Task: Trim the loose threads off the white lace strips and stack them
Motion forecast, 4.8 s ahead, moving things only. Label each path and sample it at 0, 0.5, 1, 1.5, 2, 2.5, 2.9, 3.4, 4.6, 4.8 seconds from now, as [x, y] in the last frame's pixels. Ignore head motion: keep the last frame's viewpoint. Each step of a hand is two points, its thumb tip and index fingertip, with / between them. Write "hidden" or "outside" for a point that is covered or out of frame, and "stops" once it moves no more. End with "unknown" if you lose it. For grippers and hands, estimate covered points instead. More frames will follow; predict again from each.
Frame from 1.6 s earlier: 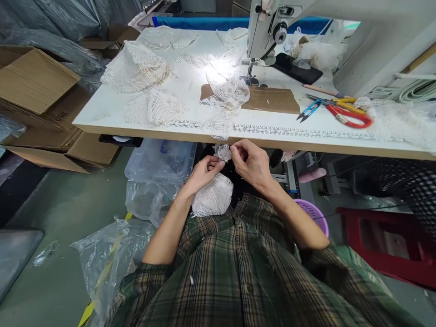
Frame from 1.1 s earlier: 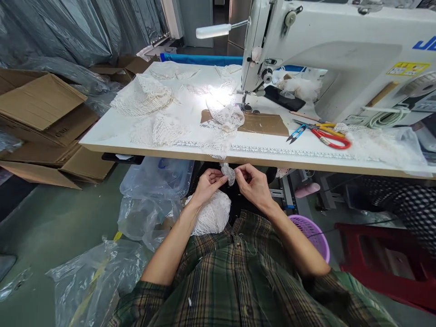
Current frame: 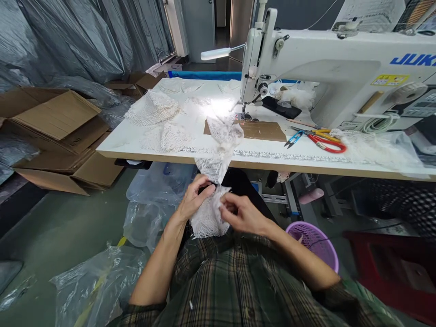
blue thread snips: [294, 139] [294, 139] [270, 144] [222, 196] [219, 202] [237, 182] [234, 190] [238, 221] [225, 215] [219, 216]
left hand: [215, 189]/[216, 183] [217, 205]/[211, 203] [219, 208]/[219, 207] [216, 206]/[219, 206] [217, 205]/[219, 207] [217, 182]/[213, 180] [215, 196]/[216, 192] [223, 214]/[215, 213] [215, 225]/[215, 222] [213, 222]/[214, 225]
right hand: [221, 209]/[223, 211] [274, 159]/[266, 153] [270, 152]/[267, 157] [221, 194]/[221, 207] [221, 200]/[226, 213] [224, 187]/[233, 192] [223, 191]/[223, 193] [222, 223]/[221, 222] [225, 212]/[224, 230] [220, 213]/[218, 226]

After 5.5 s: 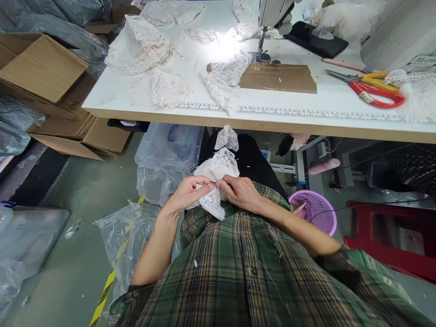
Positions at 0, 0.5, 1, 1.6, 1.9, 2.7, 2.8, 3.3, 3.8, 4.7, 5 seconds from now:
blue thread snips: [218, 184] [242, 165] [252, 148] [232, 162] [232, 168] [234, 167] [233, 167] [232, 163] [230, 154] [231, 160] [232, 162]
stack of white lace pieces: [212, 186] [222, 183] [218, 182] stops
left hand: [216, 187]/[213, 194] [216, 184]/[215, 167] [220, 185]/[221, 173] [224, 176]/[221, 176] [221, 175]/[215, 176] [217, 174]/[212, 171] [216, 171]/[210, 169] [214, 165]/[208, 154] [212, 160]/[207, 153] [214, 170]/[211, 165] [213, 169]/[208, 167]
right hand: [218, 184]/[222, 192] [230, 175]/[231, 179] [237, 155]/[238, 159] [220, 165]/[219, 170] [221, 172]/[219, 178] [223, 173]/[215, 172] [223, 172]/[214, 170] [223, 168]/[217, 167] [218, 161]/[219, 164] [221, 165]/[218, 164] [222, 168]/[218, 167]

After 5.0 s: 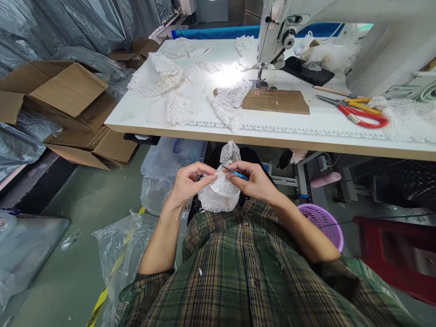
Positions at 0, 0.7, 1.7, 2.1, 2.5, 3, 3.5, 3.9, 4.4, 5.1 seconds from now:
blue thread snips: [236, 174] [237, 178] [252, 169] [257, 171] [243, 194] [236, 173] [230, 171] [229, 171] [248, 152] [242, 193]
chain of white lace strips: [228, 111] [228, 111] [228, 111] [229, 108] [228, 107] [228, 108] [229, 108] [230, 107] [231, 109] [229, 121]
stack of white lace pieces: [219, 192] [219, 192] [223, 187] [226, 186] [226, 182] [223, 189] stops
left hand: [218, 180]/[214, 177] [218, 178]/[209, 163] [219, 180]/[215, 167] [229, 191]/[224, 171] [230, 166]/[242, 169] [227, 176]/[228, 175] [223, 174]/[222, 178] [223, 177]/[222, 182] [212, 169]/[210, 174] [230, 182]/[226, 183]
right hand: [227, 178]/[223, 177] [228, 182]/[225, 180] [238, 173]/[244, 174] [246, 172]/[248, 175] [230, 199]/[227, 194] [238, 167]/[233, 181] [229, 168]/[228, 181] [232, 171]/[232, 182] [234, 152]/[236, 157] [229, 199]/[236, 194]

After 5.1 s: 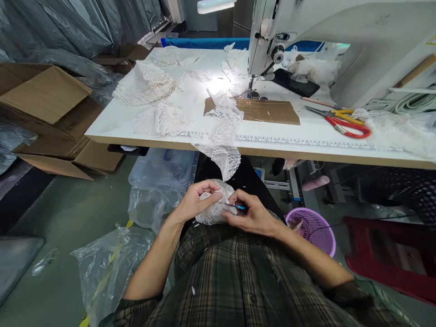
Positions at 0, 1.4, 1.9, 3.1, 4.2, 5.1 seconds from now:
blue thread snips: [237, 207] [243, 186] [230, 187] [232, 194] [230, 238] [215, 192]
stack of white lace pieces: [214, 203] [220, 201] [220, 206] [217, 205] [221, 208] [212, 206]
left hand: [225, 196]/[221, 197] [218, 198]/[215, 182] [223, 203]/[222, 204] [217, 208]/[215, 192] [214, 195]/[219, 204] [215, 202]/[215, 201]
right hand: [224, 215]/[231, 209] [234, 191]/[236, 196] [219, 190]/[219, 192] [221, 200]/[222, 204] [223, 246]/[223, 245] [216, 190]/[217, 202]

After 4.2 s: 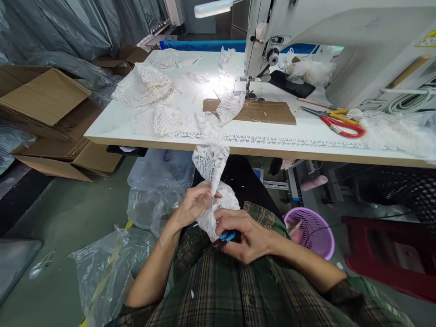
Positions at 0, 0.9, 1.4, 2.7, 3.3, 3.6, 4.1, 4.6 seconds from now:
blue thread snips: [228, 237] [213, 192] [214, 193] [236, 208] [217, 185] [213, 192] [233, 195] [241, 175]
chain of white lace strips: [215, 136] [213, 129] [214, 128] [230, 129] [230, 126] stops
stack of white lace pieces: [219, 207] [211, 206] [211, 205] [216, 213] [214, 205] [213, 205] [217, 204] [217, 201]
left hand: [212, 195]/[217, 203] [213, 202]/[213, 201] [214, 199]/[212, 201] [221, 202]/[215, 201] [214, 195]/[214, 197] [215, 195]/[214, 198] [215, 199]/[212, 187] [219, 211]/[218, 198]
right hand: [221, 245]/[221, 243] [214, 190]/[216, 202] [215, 193]/[221, 203] [225, 213]/[227, 212] [216, 185]/[218, 197] [217, 192]/[221, 202] [222, 199]/[226, 203] [229, 183]/[231, 185]

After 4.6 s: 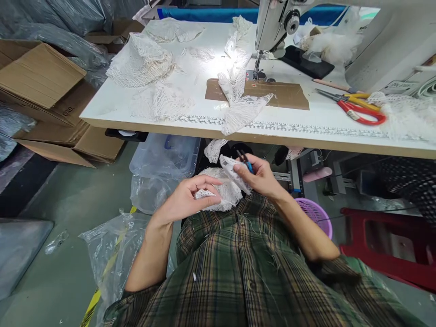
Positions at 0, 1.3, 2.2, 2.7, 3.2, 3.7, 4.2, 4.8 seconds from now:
blue thread snips: [247, 163] [233, 180] [236, 173] [239, 182] [230, 156] [234, 211] [239, 187] [216, 183]
chain of white lace strips: [238, 107] [238, 107] [238, 107] [238, 107] [240, 108] [230, 128] [227, 108] [227, 106]
stack of white lace pieces: [220, 189] [218, 193] [217, 193] [217, 196] [216, 192] [216, 201] [216, 198] [212, 197]
left hand: [222, 199]/[221, 185] [217, 187]/[215, 184] [217, 179]/[207, 167] [216, 179]/[211, 165] [214, 152]/[212, 148] [208, 170]/[222, 187] [223, 192]/[212, 185] [217, 191]/[217, 192]
right hand: [233, 171]/[235, 173] [221, 185]/[224, 185] [222, 181]/[225, 178] [227, 185]/[232, 185] [221, 154]/[227, 148] [219, 210]/[212, 206] [228, 188]/[227, 195] [217, 182]/[220, 194]

